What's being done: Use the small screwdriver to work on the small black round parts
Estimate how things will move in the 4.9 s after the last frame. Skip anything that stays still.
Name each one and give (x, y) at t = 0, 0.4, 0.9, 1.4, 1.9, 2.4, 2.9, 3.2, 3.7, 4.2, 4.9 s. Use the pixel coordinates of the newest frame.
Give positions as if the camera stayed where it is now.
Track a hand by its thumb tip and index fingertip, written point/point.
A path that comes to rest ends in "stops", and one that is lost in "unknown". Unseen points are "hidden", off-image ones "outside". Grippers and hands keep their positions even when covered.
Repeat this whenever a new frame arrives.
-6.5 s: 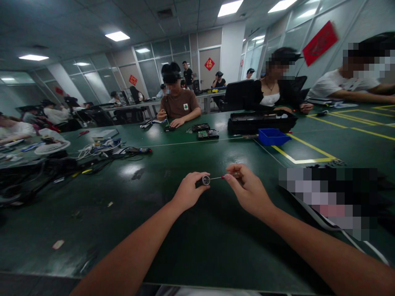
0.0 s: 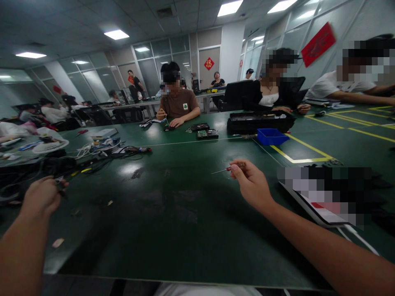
small red-handled screwdriver: (227, 169) (227, 172) (229, 179) (222, 174) (222, 178) (223, 177) (225, 172) (225, 172) (223, 177) (222, 179) (225, 175)
small black round part with silver rim: (60, 187) (144, 158) (201, 180) (203, 180) (204, 181) (204, 181) (205, 178) (205, 179) (206, 183) (208, 184) (197, 173)
left hand: (59, 177)/(59, 172) (145, 158)/(144, 147) (203, 187)/(206, 172) (206, 186)/(208, 175) (208, 187)/(209, 174) (207, 187)/(210, 176) (208, 184)/(210, 173) (207, 185)/(209, 173) (207, 188)/(212, 176) (208, 189)/(214, 178) (203, 176)/(202, 167)
right hand: (232, 166)/(229, 165) (230, 167)/(228, 169) (230, 168)/(228, 172) (227, 171)/(224, 171) (223, 175)/(227, 180) (226, 173)/(223, 178) (234, 161)/(231, 168) (233, 164)/(229, 169) (225, 174)/(222, 175) (224, 177)/(222, 178) (227, 173)/(225, 173)

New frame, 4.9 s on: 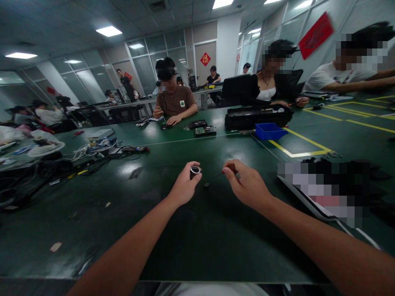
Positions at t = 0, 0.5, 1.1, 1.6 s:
small black round part with silver rim: (195, 171) (202, 183) (199, 185) (182, 173)
left hand: (201, 174)/(200, 165) (207, 186)/(207, 180) (206, 190)/(207, 184) (193, 173)/(193, 174)

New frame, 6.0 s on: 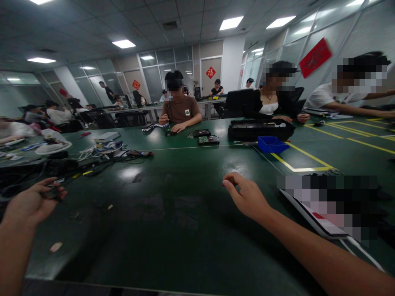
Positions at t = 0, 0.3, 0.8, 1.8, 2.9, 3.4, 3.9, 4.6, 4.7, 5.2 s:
small black round part with silver rim: (53, 192) (110, 176) (185, 178) (201, 184) (204, 186) stops
left hand: (57, 193)/(58, 183) (112, 174)/(114, 165) (186, 175)/(189, 167) (201, 189)/(206, 179) (207, 192)/(210, 181) stops
right hand: (224, 181)/(222, 182) (225, 181)/(223, 182) (226, 181)/(224, 181) (227, 181)/(222, 178) (226, 181)/(225, 180) (228, 180)/(223, 177) (230, 175)/(227, 175) (231, 172)/(227, 175) (231, 172)/(227, 176) (228, 180)/(223, 182)

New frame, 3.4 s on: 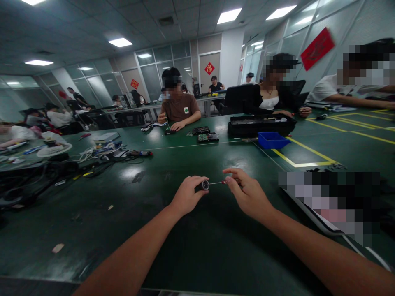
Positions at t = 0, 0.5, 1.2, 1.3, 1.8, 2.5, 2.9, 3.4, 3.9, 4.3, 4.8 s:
right hand: (227, 177)/(222, 174) (229, 172)/(226, 173) (230, 170)/(226, 173) (230, 170)/(226, 174) (227, 177)/(222, 180) (229, 170)/(226, 172) (231, 167)/(228, 171) (228, 171)/(225, 176) (229, 173)/(224, 177) (228, 174)/(223, 175) (233, 166)/(231, 171)

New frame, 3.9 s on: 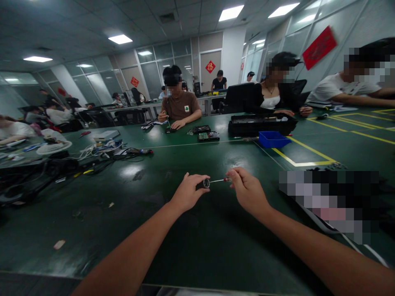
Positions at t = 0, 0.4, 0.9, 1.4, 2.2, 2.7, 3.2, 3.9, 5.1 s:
right hand: (230, 171)/(224, 176) (229, 173)/(224, 174) (234, 165)/(231, 169) (229, 169)/(227, 171) (228, 173)/(225, 173) (227, 173)/(225, 175) (230, 173)/(225, 171) (229, 168)/(226, 172) (227, 174)/(221, 182)

